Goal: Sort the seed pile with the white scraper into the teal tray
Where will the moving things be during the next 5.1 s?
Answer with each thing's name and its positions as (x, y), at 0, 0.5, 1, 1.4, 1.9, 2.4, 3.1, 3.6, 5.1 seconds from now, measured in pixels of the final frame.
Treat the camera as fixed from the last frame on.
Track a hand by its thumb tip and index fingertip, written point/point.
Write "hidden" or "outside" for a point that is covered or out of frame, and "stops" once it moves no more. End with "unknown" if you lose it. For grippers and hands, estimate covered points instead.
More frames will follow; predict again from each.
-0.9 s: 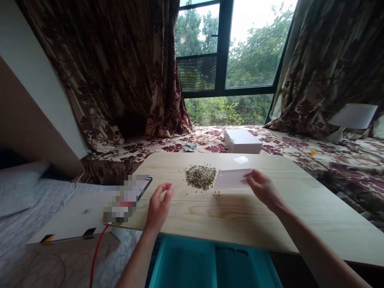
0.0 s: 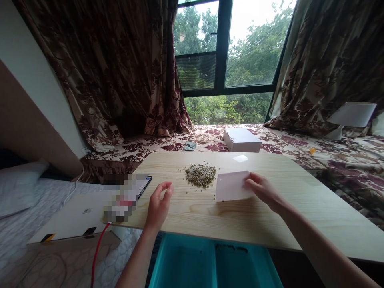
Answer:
white plastic scraper: (233, 186) (242, 205) (242, 191) (233, 180) (228, 186) (233, 198) (199, 200) (189, 205) (232, 177)
right hand: (247, 182)/(245, 183) (255, 197)/(257, 202) (257, 191)/(253, 191) (243, 180)/(242, 178) (238, 183)/(235, 179) (242, 193)/(243, 193) (214, 191)/(211, 190) (204, 191)/(203, 191) (243, 173)/(243, 175)

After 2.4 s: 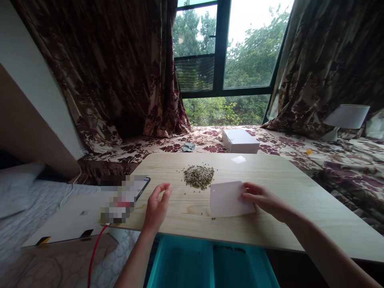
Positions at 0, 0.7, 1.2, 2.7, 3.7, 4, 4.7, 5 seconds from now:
white plastic scraper: (230, 199) (197, 201) (188, 206) (230, 178) (228, 177) (229, 179) stops
right hand: (240, 194)/(240, 194) (212, 192)/(209, 191) (202, 192)/(202, 192) (240, 174)/(241, 175) (238, 175)/(239, 177) (239, 176)/(240, 177) (240, 177)/(239, 177) (237, 178)/(237, 177)

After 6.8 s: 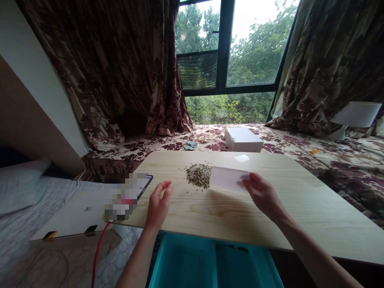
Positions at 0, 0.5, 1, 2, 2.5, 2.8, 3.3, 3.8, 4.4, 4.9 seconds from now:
white plastic scraper: (230, 179) (227, 179) (223, 178) (219, 179) (214, 179) (216, 181) (218, 185) (229, 209) (212, 183) (205, 179)
left hand: (171, 184)/(172, 182) (171, 184)/(171, 182) (171, 184)/(171, 182) (171, 184)/(171, 182) (171, 184)/(171, 182) (171, 184)/(171, 182) (171, 185)/(171, 182) (171, 185)/(171, 182) (162, 182)/(168, 181) (162, 181)/(168, 180)
right hand: (240, 178)/(241, 179) (239, 178)/(238, 179) (235, 177)/(237, 179) (232, 177)/(235, 179) (228, 176)/(230, 178) (230, 177)/(232, 178) (232, 179)/(233, 179) (242, 195)/(245, 195) (229, 180)/(231, 182) (216, 177)/(223, 181)

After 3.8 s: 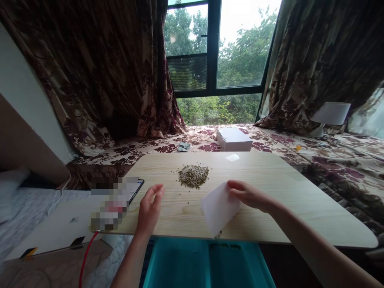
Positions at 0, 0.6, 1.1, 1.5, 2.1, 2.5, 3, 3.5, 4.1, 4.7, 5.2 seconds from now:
white plastic scraper: (220, 208) (203, 183) (197, 180) (192, 181) (188, 185) (187, 187) (169, 201) (164, 210) (184, 218) (211, 243) (253, 201)
left hand: (162, 188)/(163, 185) (153, 186)/(160, 184) (153, 185)/(160, 183) (154, 185)/(161, 184) (153, 185)/(160, 184) (153, 185)/(160, 184) (138, 185)/(153, 184) (140, 185)/(154, 184) (141, 186)/(155, 184) (144, 185)/(156, 184) (145, 185)/(156, 184)
right hand: (232, 193)/(235, 193) (219, 180)/(222, 181) (207, 178)/(214, 180) (204, 178)/(209, 179) (201, 178)/(202, 177) (201, 178)/(203, 177) (183, 183)/(183, 183) (176, 189)/(177, 189) (194, 194)/(196, 194) (224, 211)/(226, 212) (265, 195)/(263, 196)

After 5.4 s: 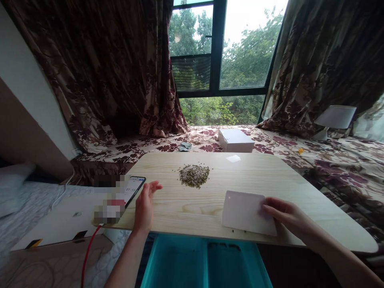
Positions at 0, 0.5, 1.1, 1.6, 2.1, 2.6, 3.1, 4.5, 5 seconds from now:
white plastic scraper: (248, 213) (235, 181) (227, 176) (224, 177) (225, 178) (224, 177) (222, 179) (218, 177) (213, 178)
right hand: (259, 204)/(258, 207) (249, 178)/(248, 179) (236, 170)/(236, 172) (235, 172)/(235, 175) (236, 172)/(235, 174) (235, 173)/(234, 175) (234, 173)/(233, 176) (229, 170)/(229, 173) (224, 170)/(224, 173)

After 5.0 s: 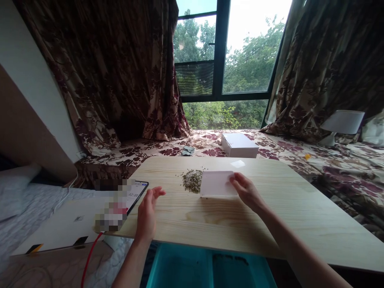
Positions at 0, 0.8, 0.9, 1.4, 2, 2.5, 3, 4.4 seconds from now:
white plastic scraper: (218, 184) (205, 187) (205, 189) (213, 211) (245, 201) (233, 182) (227, 185) (222, 190)
right hand: (229, 177)/(229, 179) (215, 180)/(214, 176) (214, 180)/(213, 178) (221, 196)/(218, 193) (260, 197)/(258, 192) (245, 177)/(245, 174) (239, 181)/(240, 178) (237, 185)/(236, 181)

